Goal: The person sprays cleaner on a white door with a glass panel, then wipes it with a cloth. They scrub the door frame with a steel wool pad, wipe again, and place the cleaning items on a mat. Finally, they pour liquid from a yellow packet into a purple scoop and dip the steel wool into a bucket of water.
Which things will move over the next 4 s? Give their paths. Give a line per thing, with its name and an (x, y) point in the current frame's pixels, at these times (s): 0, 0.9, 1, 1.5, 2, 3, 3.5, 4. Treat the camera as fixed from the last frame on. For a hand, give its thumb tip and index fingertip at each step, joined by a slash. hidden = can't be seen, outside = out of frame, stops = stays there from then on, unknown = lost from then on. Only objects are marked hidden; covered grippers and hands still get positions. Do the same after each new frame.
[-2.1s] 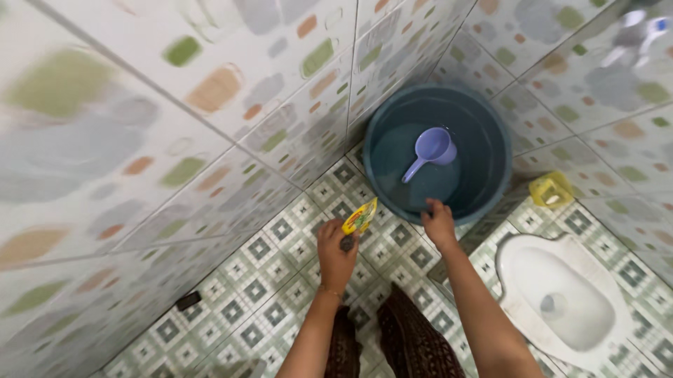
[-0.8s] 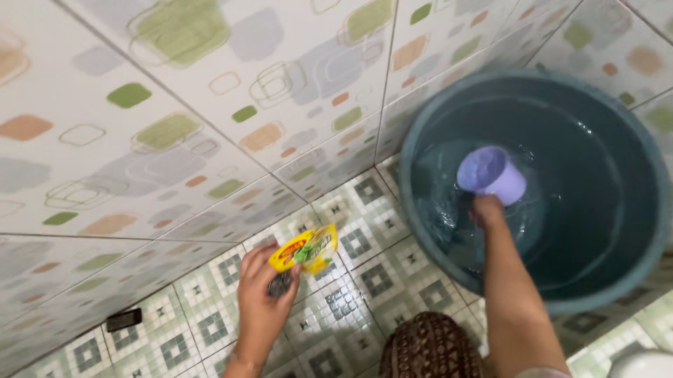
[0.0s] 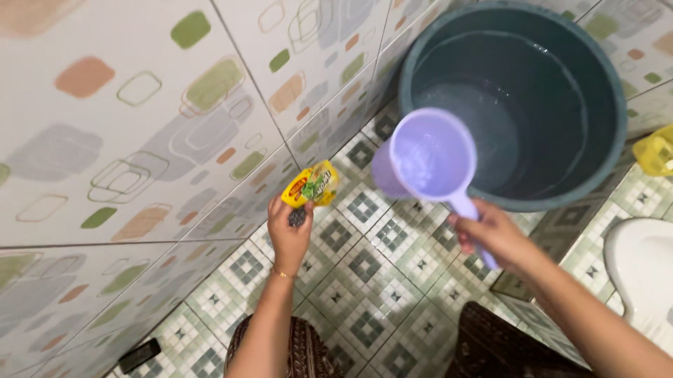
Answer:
purple plastic scoop: (431, 163) (375, 234) stops
yellow soap packet: (311, 186) (381, 215) (392, 219) (377, 210) (404, 210) (413, 214) stops
steel wool pad: (298, 216) (344, 217) (352, 217) (313, 244) stops
left hand: (311, 204)/(304, 197) (367, 231)/(367, 215) (372, 229)/(373, 212) (334, 227)/(309, 202) (404, 208)/(401, 204) (404, 228)/(403, 214) (402, 227)/(400, 214) (396, 199)/(395, 197)
right hand: (453, 223)/(448, 216) (391, 196)/(374, 210) (384, 201)/(364, 216) (401, 214)/(400, 196) (417, 208)/(412, 193) (429, 215)/(419, 209) (426, 213)/(421, 208) (423, 219)/(413, 208)

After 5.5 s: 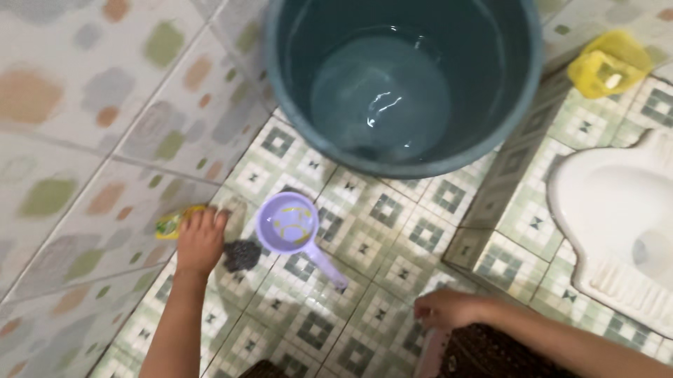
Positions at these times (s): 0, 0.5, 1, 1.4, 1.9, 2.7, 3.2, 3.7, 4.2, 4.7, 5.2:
large teal bucket: (403, 71) (403, 71) (403, 71) (403, 71) (403, 71) (403, 71) (403, 71) (405, 68) (395, 53) (406, 45) (406, 82)
left hand: (219, 230)/(222, 213) (236, 252)/(230, 237) (253, 264)/(234, 259) (247, 274)/(230, 268) (253, 266)/(233, 255) (273, 263)/(262, 254) (285, 247)/(276, 243) (351, 136)/(315, 129) (351, 139)/(329, 129) (348, 135)/(324, 129) (435, 181)/(443, 175)
right hand: (424, 323)/(420, 316) (422, 333)/(427, 333) (373, 299)/(372, 294) (300, 229)/(302, 234) (330, 238)/(344, 239) (280, 236)/(288, 236) (389, 225)/(383, 212) (395, 127)/(393, 135) (393, 154)/(396, 163) (406, 146)/(425, 151) (482, 184)/(461, 176)

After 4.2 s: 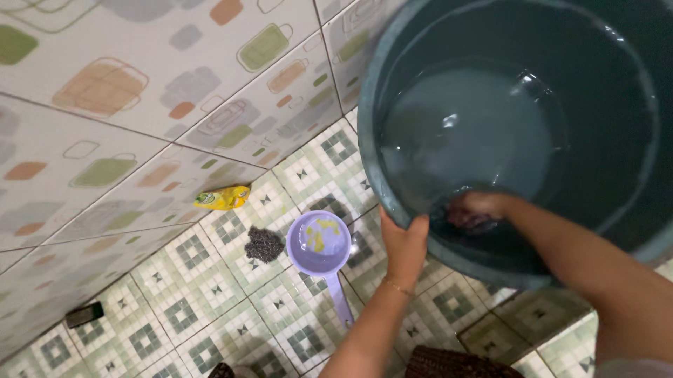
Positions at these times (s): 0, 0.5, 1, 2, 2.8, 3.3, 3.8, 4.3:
large teal bucket: (515, 134) (537, 138) (517, 184) (518, 139) (470, 153) stops
left hand: (423, 214)/(402, 188) (422, 210)/(397, 187) (491, 272)/(502, 268) (466, 240)/(459, 236) (270, 256)/(274, 248) (287, 232)/(278, 199) (281, 239)/(282, 218) (334, 246)/(336, 241)
right hand: (453, 208)/(452, 217) (480, 240)/(501, 256) (556, 336)/(532, 309) (455, 222)/(465, 229) (380, 283)/(397, 272) (331, 282)/(348, 273) (334, 281)/(353, 266) (335, 280)/(353, 269)

